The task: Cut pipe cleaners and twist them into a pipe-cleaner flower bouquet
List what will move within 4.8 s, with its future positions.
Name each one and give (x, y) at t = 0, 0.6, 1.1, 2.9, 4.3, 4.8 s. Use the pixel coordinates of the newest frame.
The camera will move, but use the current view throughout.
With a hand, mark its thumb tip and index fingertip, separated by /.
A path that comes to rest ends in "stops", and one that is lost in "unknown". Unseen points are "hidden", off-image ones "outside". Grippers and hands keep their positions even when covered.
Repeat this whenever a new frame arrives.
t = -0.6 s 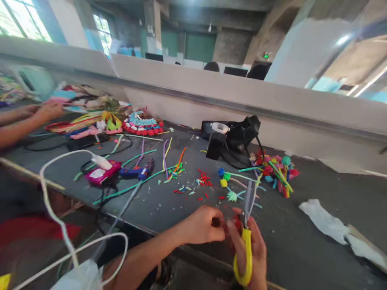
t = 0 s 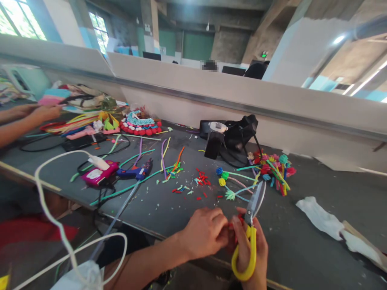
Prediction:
yellow-handled scissors: (249, 230) (220, 237) (220, 236) (248, 234) (217, 234) (248, 233)
bunch of short red pipe-cleaner pieces: (236, 227) (226, 240) (226, 239) (233, 235) (224, 239) (232, 232)
left hand: (226, 231)/(225, 231) (214, 198)/(214, 199) (215, 199)/(215, 200) (225, 230)/(225, 231) (213, 198)/(213, 198) (221, 229)/(222, 228)
right hand: (235, 217)/(239, 210) (213, 232)/(219, 222) (214, 230)/(219, 222) (236, 223)/(238, 213) (215, 231)/(219, 220) (233, 223)/(237, 214)

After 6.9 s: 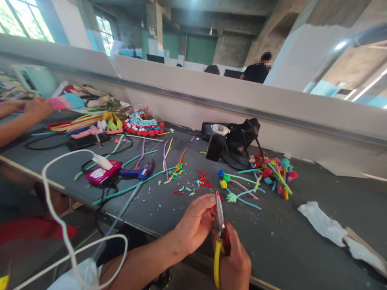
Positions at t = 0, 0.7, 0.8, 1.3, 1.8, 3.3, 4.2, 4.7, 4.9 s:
yellow-handled scissors: (220, 237) (221, 236) (221, 237) (220, 238) (221, 239) (233, 241) (227, 236) (255, 245) (244, 237)
bunch of short red pipe-cleaner pieces: (226, 242) (229, 241) (228, 241) (227, 241) (229, 242) hidden (219, 232) (249, 239) (246, 238)
left hand: (216, 199)/(216, 205) (219, 203)/(215, 203) (218, 202)/(215, 204) (217, 202)/(215, 204) (217, 204)/(215, 205) (217, 206)/(214, 208) (205, 236)/(203, 242) (175, 203)/(177, 206) (171, 196)/(173, 197)
right hand: (220, 235)/(221, 225) (221, 234)/(224, 223) (218, 233)/(223, 223) (216, 233)/(221, 223) (219, 233)/(221, 224) (225, 233)/(227, 227) (210, 231)/(215, 217) (239, 234)/(244, 224) (233, 233)/(237, 222)

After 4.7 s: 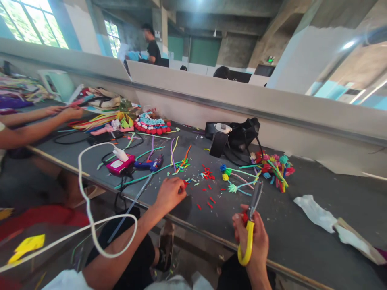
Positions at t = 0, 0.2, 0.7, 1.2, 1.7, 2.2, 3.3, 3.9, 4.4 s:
yellow-handled scissors: (250, 222) (241, 217) (238, 214) (230, 216) (220, 214) (237, 211) (220, 219) (220, 219) (225, 220)
bunch of short red pipe-cleaner pieces: (245, 218) (243, 218) (239, 216) (234, 214) (227, 217) (234, 208) (227, 221) stops
left hand: (182, 190)/(183, 192) (178, 185)/(180, 186) (211, 186)/(210, 188) (214, 178)/(216, 181) (214, 177)/(213, 182) (221, 205)/(221, 207) (215, 184)/(214, 185) (216, 185)/(216, 186) (216, 188)/(215, 189)
right hand: (237, 214)/(242, 208) (231, 213)/(235, 206) (229, 210)/(233, 203) (225, 211)/(229, 204) (218, 209)/(222, 202) (225, 205)/(233, 198) (215, 215)/(222, 207) (217, 214)/(222, 208) (218, 213)/(223, 208)

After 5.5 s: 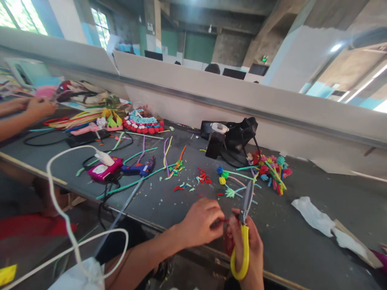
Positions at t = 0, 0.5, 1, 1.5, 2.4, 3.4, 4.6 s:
yellow-handled scissors: (244, 229) (218, 233) (217, 233) (224, 232) (244, 230) (217, 234) (227, 228)
short red pipe-cleaner piece: (225, 220) (212, 190) (213, 192) (214, 195) hidden hidden hidden
left hand: (223, 222)/(223, 225) (212, 195)/(210, 196) (214, 197)/(212, 198) (215, 200)/(214, 202) (225, 231)/(223, 231) (213, 196)/(212, 199) (174, 187)/(177, 188)
right hand: (232, 218)/(234, 211) (212, 228)/(220, 219) (212, 227)/(218, 219) (216, 225)/(220, 218) (231, 219)/(235, 212) (214, 228)/(218, 220) (230, 231)/(224, 222)

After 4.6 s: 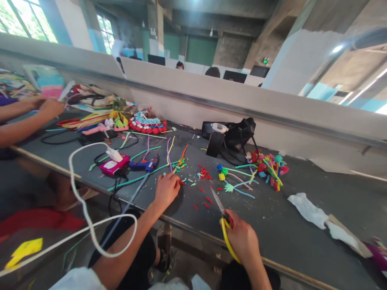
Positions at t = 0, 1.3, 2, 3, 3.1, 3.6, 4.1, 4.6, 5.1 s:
yellow-handled scissors: (225, 219) (231, 219) (233, 198) (235, 209) (234, 210) (219, 211) (221, 214) (222, 217) (237, 215)
bunch of short red pipe-cleaner pieces: (230, 220) hidden (225, 201) (240, 211) (238, 213) (225, 216) (226, 219) (227, 221) (232, 211)
short red pipe-cleaner piece: hidden hidden hidden hidden (219, 183) (210, 179) (214, 181) (216, 183) hidden
left hand: (177, 182)/(180, 183) (216, 188)/(214, 192) (209, 191)/(209, 194) (219, 188)/(219, 191) (216, 183)/(217, 187) (212, 179)/(210, 185) (216, 181)/(215, 188) (217, 184)/(215, 190) (221, 214)/(218, 218)
right hand: (228, 222)/(223, 214) (221, 213)/(223, 206) (220, 194)/(227, 187) (230, 206)/(236, 200) (229, 208)/(234, 202) (213, 211)/(222, 203) (217, 213)/(223, 205) (218, 214)/(223, 208) (224, 208)/(229, 200)

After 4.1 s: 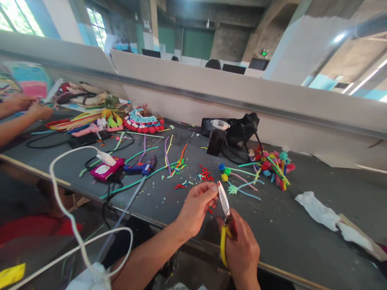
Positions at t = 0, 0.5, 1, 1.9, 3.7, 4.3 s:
yellow-handled scissors: (226, 222) (227, 225) (244, 222) hidden (244, 231) (242, 232)
bunch of short red pipe-cleaner pieces: (232, 227) (233, 229) (239, 218) hidden (237, 225) (237, 225)
left hand: (221, 187)/(219, 195) (222, 191)/(220, 197) (227, 222)/(223, 226) (225, 216)/(225, 219) (225, 229)/(225, 233) (216, 201)/(216, 203)
right hand: (222, 220)/(228, 210) (223, 221)/(228, 213) (230, 215)/(235, 204) unknown

